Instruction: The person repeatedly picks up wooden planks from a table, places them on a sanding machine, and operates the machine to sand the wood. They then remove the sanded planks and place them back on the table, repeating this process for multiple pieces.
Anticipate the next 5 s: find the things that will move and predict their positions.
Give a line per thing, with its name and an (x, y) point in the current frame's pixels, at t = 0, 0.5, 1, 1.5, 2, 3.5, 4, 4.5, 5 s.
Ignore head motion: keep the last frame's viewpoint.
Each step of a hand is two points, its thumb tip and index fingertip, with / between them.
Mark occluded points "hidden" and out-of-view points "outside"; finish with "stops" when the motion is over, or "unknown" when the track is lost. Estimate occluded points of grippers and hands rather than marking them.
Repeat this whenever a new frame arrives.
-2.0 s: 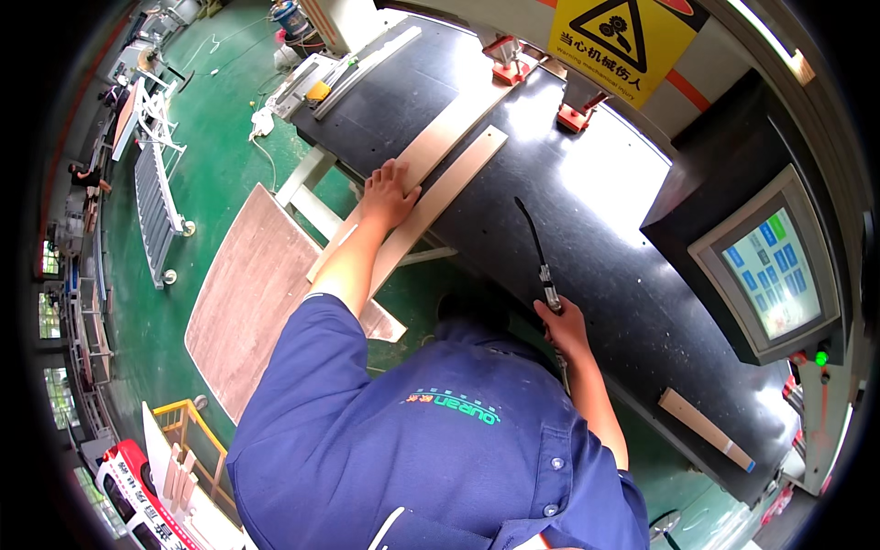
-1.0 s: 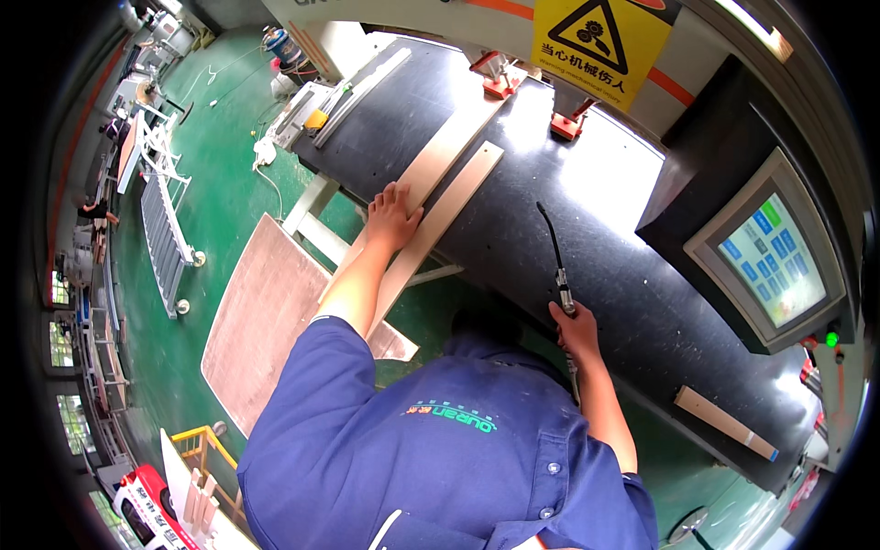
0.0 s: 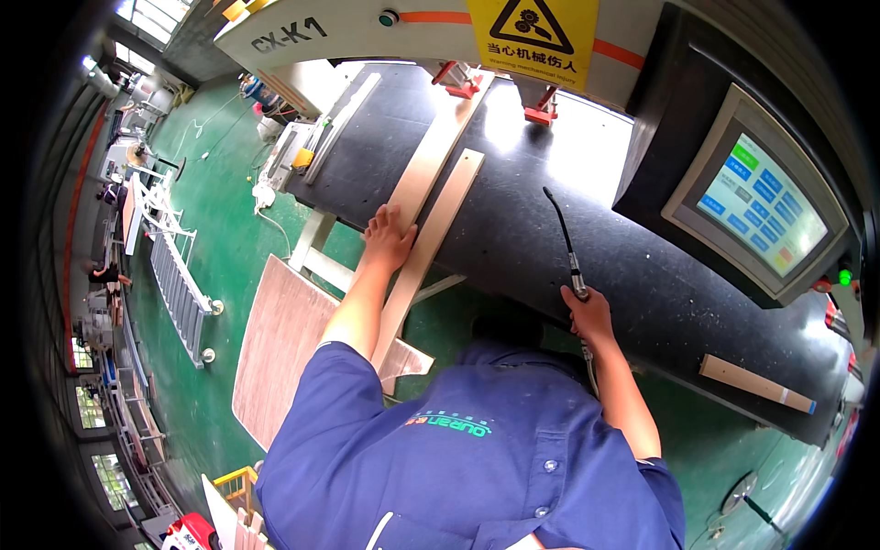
wide wooden plank with label: (418, 179) (377, 228) (314, 300) (261, 364) (278, 397) (342, 246) (350, 258) (408, 201) (410, 193)
air blow gun with black nozzle: (575, 268) (551, 267) (518, 262) (504, 253) (520, 251) (577, 303) (550, 297) (542, 294) (543, 299)
left hand: (412, 229)/(394, 204) (370, 274)/(356, 243) (317, 339)/(293, 305) (281, 376)/(259, 377) (256, 369)/(264, 377) (348, 241)/(344, 254) (358, 273)/(334, 256) (419, 217)/(388, 208) (407, 233)/(391, 214)
right hand: (564, 288)/(571, 307) (541, 287)/(552, 306) (511, 285)/(526, 301) (501, 279)/(519, 292) (517, 277)/(535, 292) (563, 323)/(571, 346) (541, 322)/(552, 342) (532, 318)/(540, 334) (535, 323)/(537, 337)

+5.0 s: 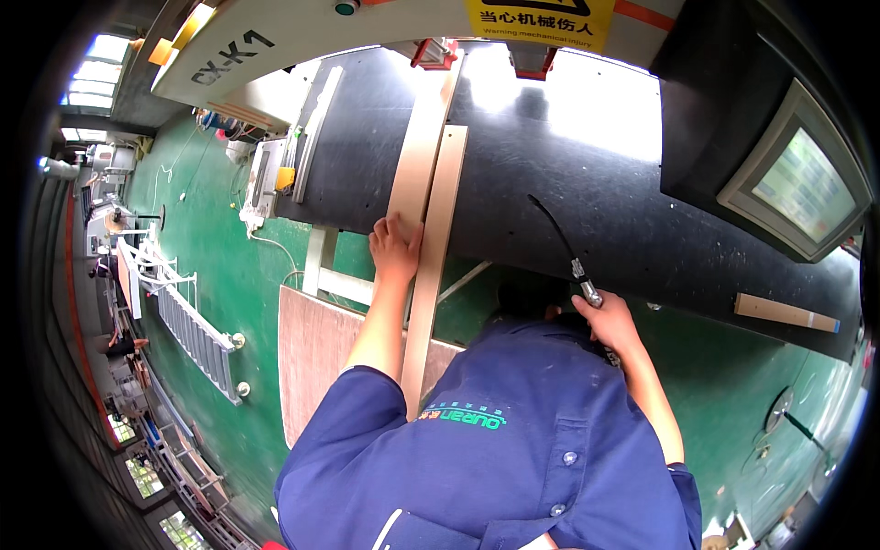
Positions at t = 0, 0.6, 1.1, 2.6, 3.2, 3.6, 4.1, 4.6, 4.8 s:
wide wooden plank with label: (411, 186) (413, 168) stops
left hand: (419, 228)/(396, 212) (421, 205)/(395, 190) (423, 205)/(396, 187) (428, 199)/(402, 180) (432, 203)/(408, 185) (428, 199)/(405, 181) (429, 199)/(404, 180) (431, 192)/(407, 176) (431, 187)/(405, 171)

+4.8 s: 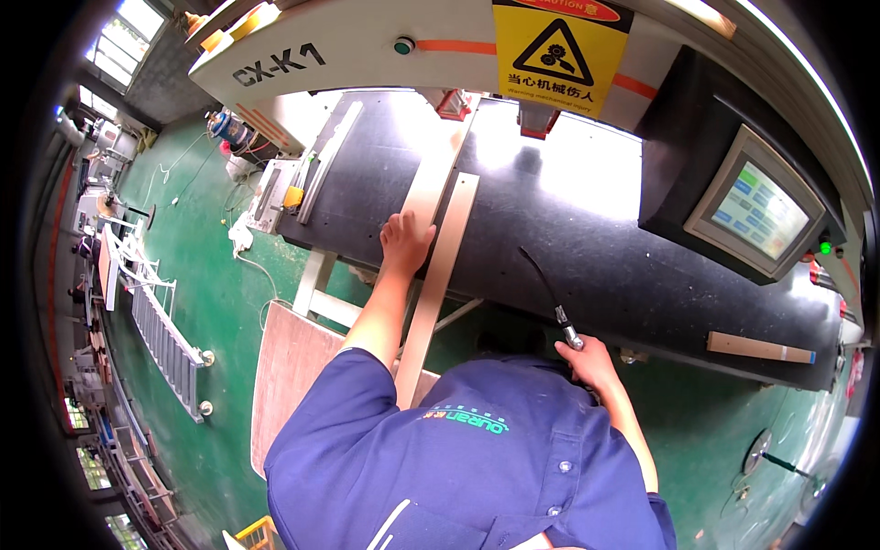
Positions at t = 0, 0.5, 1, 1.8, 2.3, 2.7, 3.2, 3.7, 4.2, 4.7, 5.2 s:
wide wooden plank with label: (421, 202) (432, 263) stops
air blow gun with black nozzle: (561, 316) (566, 307) (568, 303) (569, 298) (577, 308) (583, 306) (575, 316) (576, 321) (578, 325) (577, 325) (585, 319)
left hand: (431, 227)/(409, 209) (437, 91)/(399, 56) (417, 93)/(399, 51) (708, 450)/(724, 421) (725, 472)/(735, 433) (678, 494)/(673, 495) (614, 513)/(606, 522) (621, 528)/(618, 528) (660, 531)/(649, 529) (582, 385)/(594, 377) (384, 304)/(347, 293)
right hand: (558, 344)/(568, 355) (562, 336)/(571, 346) (564, 330)/(573, 341) (566, 325)/(578, 333) (576, 335)/(587, 343) (577, 333)/(588, 341) (575, 343)/(586, 349) (575, 348)/(587, 355) (580, 349)/(591, 357) (577, 350)/(587, 358) (582, 343)/(590, 356)

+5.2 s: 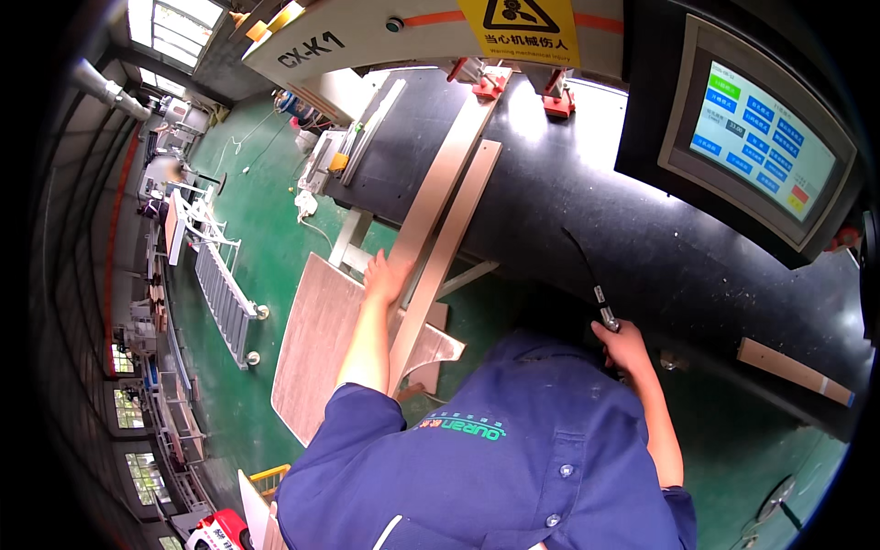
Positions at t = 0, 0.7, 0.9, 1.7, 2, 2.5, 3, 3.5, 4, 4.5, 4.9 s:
wide wooden plank with label: (433, 192) (437, 189) (436, 188) (427, 209) (414, 240) (425, 270) (425, 270) (425, 270) (427, 273) (378, 286) (317, 304)
long narrow wooden plank: (436, 265) (436, 265) (436, 265) (436, 265) (436, 265) (436, 265) (427, 325) (403, 308) (396, 300) (362, 329) (304, 349)
air blow gun with black nozzle: (601, 298) (616, 299) (603, 299) (630, 287) (605, 284) (540, 276) (489, 280) (506, 277) (503, 279) (499, 283) (483, 326)
left hand: (410, 262)/(378, 250) (416, 268)/(386, 256) (416, 268)/(385, 256) (410, 280)/(380, 267) (390, 330)/(359, 316) (392, 352)/(366, 342) (426, 347)/(402, 336) (403, 330)/(381, 319) (401, 326)/(371, 308) (376, 347)/(339, 334) (318, 357)/(301, 354)
right hand: (594, 324)/(603, 340) (606, 323)/(613, 344) (596, 322)/(604, 341) (616, 308)/(622, 332) (593, 308)/(603, 327) (540, 303)/(555, 314) (500, 303)/(515, 308) (510, 304)/(527, 311) (507, 305)/(524, 312) (512, 307)/(530, 311) (502, 341)/(523, 341)

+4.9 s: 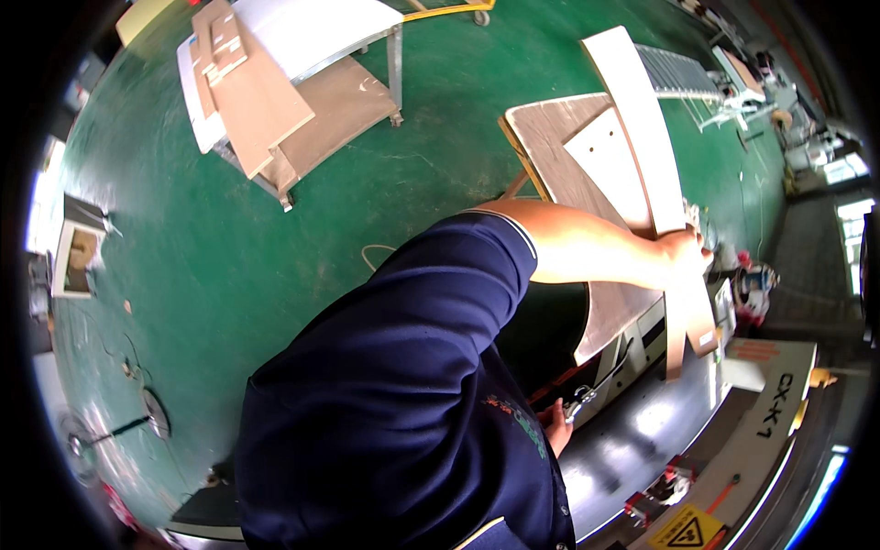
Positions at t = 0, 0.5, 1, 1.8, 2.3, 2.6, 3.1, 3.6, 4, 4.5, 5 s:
wide wooden plank with label: (671, 247) (654, 164) (514, 52) outside outside outside outside outside outside outside outside
long narrow wooden plank: (671, 234) (664, 144) (486, 30) outside outside outside outside outside outside outside outside
air blow gun with black nozzle: (583, 396) (575, 337) (508, 201) (518, 77) (536, 68) (544, 37) (545, 18) (586, 16) (581, 6) outside outside
left hand: (675, 273)/(685, 256) (671, 188)/(680, 166) (504, 56)/(511, 24) outside outside outside outside outside outside outside outside
right hand: (562, 399)/(548, 411) (553, 343)/(546, 358) (489, 217)/(486, 235) (503, 86)/(503, 100) (520, 72)/(518, 81) (529, 40)/(527, 49) (537, 19)/(538, 25) (578, 17)/(581, 22) (575, 8)/(578, 11) outside/(570, 0) outside

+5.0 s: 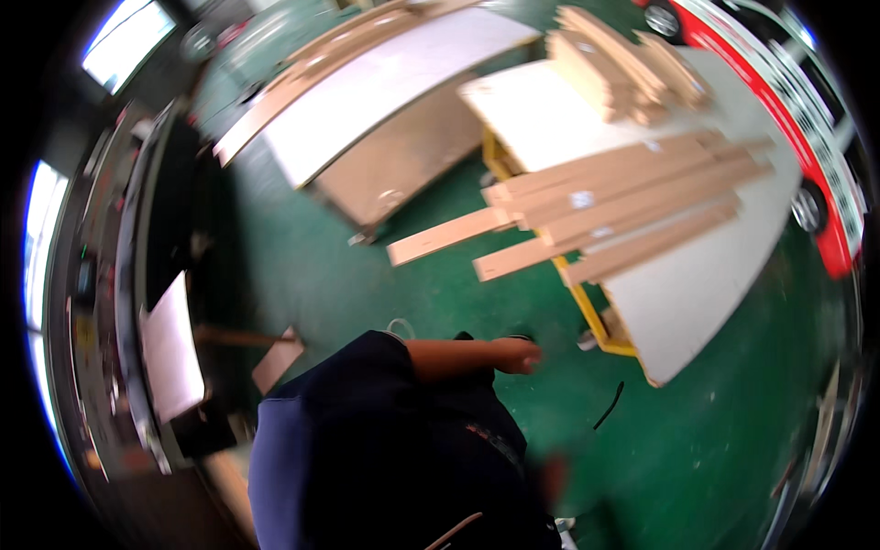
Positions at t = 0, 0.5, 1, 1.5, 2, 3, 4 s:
air blow gun with black nozzle: (584, 440) (452, 335) (338, 256) (327, 174) (362, 150) (327, 147) (337, 161)
short narrow wooden plank: (348, 24) (348, 24) (348, 24) (348, 24) (348, 24) (307, 32) (356, 54)
left hand: (527, 368)/(531, 360) (349, 358)/(346, 357) (294, 291)/(294, 293) (298, 214)/(299, 214) (311, 84)/(304, 77) (284, 67)/(292, 69) (322, 101)/(324, 108)
right hand: (552, 448)/(544, 460) (442, 358)/(454, 375) (332, 276)/(344, 291) (318, 188)/(327, 203) (346, 161)/(344, 176) (313, 155)/(311, 165) (322, 167)/(320, 178)

